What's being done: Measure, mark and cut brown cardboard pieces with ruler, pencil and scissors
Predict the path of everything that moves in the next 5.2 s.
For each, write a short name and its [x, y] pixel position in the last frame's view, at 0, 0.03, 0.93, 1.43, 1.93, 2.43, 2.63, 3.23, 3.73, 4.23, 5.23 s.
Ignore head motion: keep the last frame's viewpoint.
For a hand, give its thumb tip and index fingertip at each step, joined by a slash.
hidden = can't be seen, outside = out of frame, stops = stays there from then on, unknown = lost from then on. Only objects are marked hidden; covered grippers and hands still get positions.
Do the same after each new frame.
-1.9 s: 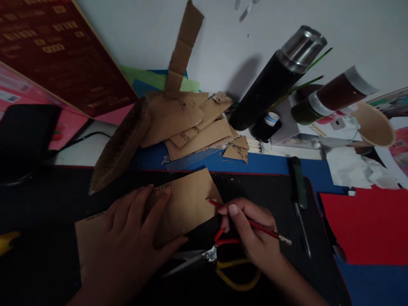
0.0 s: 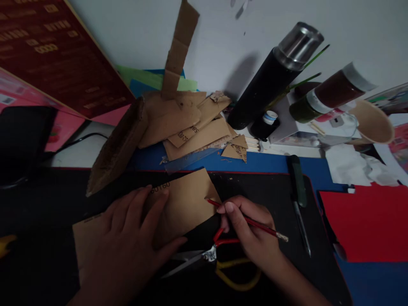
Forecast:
red pencil: [246, 219] [246, 219] [246, 219] [261, 228] [236, 239] [230, 237] [230, 236] [230, 235] [230, 234] [230, 236] [214, 252]
right hand: [225, 203]/[218, 217] [225, 204]/[218, 217] [225, 203]/[217, 217] [241, 210]/[227, 222] [215, 221]/[204, 233] [210, 220]/[201, 232] [209, 220]/[200, 233] [209, 220]/[201, 233] [209, 218]/[201, 231] [211, 221]/[203, 233] [193, 235]/[190, 256]

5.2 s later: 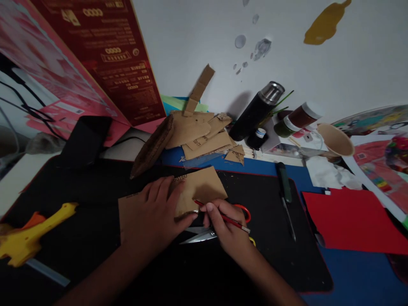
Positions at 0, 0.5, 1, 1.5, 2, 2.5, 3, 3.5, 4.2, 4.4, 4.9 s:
red pencil: [222, 216] [220, 216] [220, 214] [220, 215] [219, 215] [220, 215] [228, 215] [230, 218] [198, 224] stops
left hand: [191, 209]/[183, 183] [191, 210]/[183, 184] [191, 211]/[183, 183] [191, 210]/[182, 182] [191, 210]/[182, 183] [191, 210]/[183, 183] [180, 217]/[175, 177] [163, 221]/[161, 187] stops
right hand: [208, 203]/[204, 222] [205, 204]/[203, 223] [205, 204]/[202, 220] [205, 204]/[203, 221] [204, 204]/[204, 224] [204, 204]/[203, 223] [214, 201]/[205, 212] [215, 204]/[205, 214] [183, 212]/[177, 227] stops

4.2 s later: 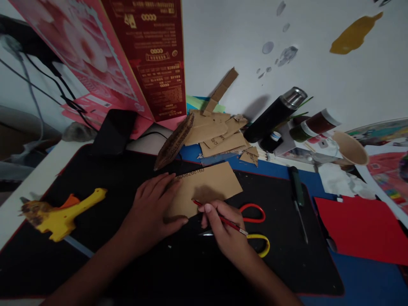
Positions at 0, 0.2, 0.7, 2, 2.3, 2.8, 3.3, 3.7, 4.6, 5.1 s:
red pencil: [220, 217] [220, 217] [220, 217] [219, 217] [219, 217] [229, 216] [234, 218] [226, 226] [212, 220] [212, 219]
left hand: [181, 213]/[182, 182] [182, 213]/[182, 182] [182, 214]/[182, 182] [183, 213]/[183, 181] [182, 213]/[182, 181] [181, 213]/[183, 182] [185, 214]/[181, 179] [176, 218]/[177, 182] stops
right hand: [206, 205]/[200, 218] [205, 205]/[199, 219] [205, 204]/[200, 220] [205, 205]/[199, 220] [205, 205]/[199, 219] [215, 202]/[205, 211] [222, 202]/[211, 212] [211, 210]/[201, 221] [198, 208]/[190, 219] [197, 207]/[190, 219]

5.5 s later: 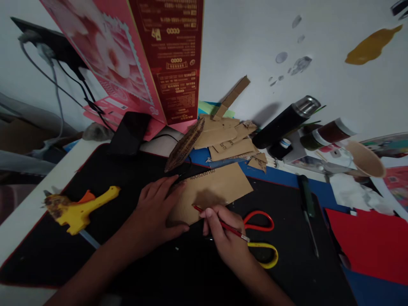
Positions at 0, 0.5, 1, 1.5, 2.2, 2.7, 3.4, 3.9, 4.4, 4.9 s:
red pencil: [221, 223] [221, 223] [220, 222] [221, 222] [231, 224] [230, 228] [206, 230] [205, 233] stops
left hand: [182, 221]/[185, 185] [182, 221]/[185, 186] [182, 220]/[186, 185] [183, 221]/[186, 185] [184, 221]/[189, 190] [184, 227]/[187, 186] [172, 229]/[180, 190] stops
right hand: [207, 209]/[200, 222] [206, 210]/[200, 224] [206, 210]/[200, 224] [206, 209]/[199, 222] [217, 209]/[206, 219] [216, 211]/[206, 221] [193, 217]/[185, 229] [189, 220]/[181, 233] stops

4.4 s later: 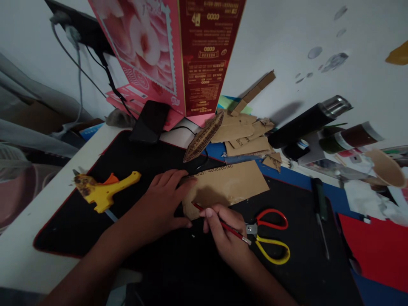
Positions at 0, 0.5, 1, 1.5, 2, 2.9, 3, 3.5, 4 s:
red pencil: [221, 223] [223, 221] [224, 222] [224, 221] [225, 222] [226, 221] [225, 222] [247, 229] [291, 219]
left hand: [185, 218]/[196, 181] [186, 218]/[196, 181] [186, 217]/[197, 182] [186, 217]/[196, 182] [185, 217]/[196, 182] [183, 217]/[195, 182] [184, 217]/[195, 182] [182, 216]/[195, 181] [184, 208]/[194, 177]
right hand: [208, 209]/[200, 221] [208, 208]/[201, 220] [208, 208]/[202, 223] [208, 208]/[201, 221] [208, 208]/[204, 227] [209, 208]/[204, 224] [208, 208]/[203, 224] [225, 208]/[213, 220] [266, 205]/[256, 201]

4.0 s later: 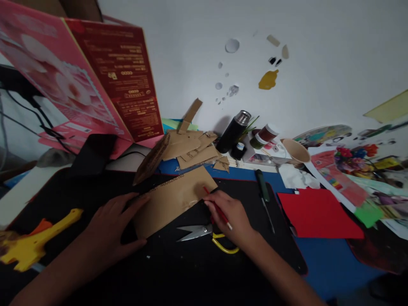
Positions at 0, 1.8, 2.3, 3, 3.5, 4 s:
rectangular brown cardboard piece: [174, 200] [170, 187] [172, 191] [192, 169] [166, 153] [167, 160]
red pencil: [217, 207] [228, 181] stops
right hand: [208, 203]/[201, 203] [218, 195]/[219, 202] [217, 201]/[218, 209] [226, 190]/[217, 195] [214, 221]/[211, 215] [227, 237]/[214, 223]

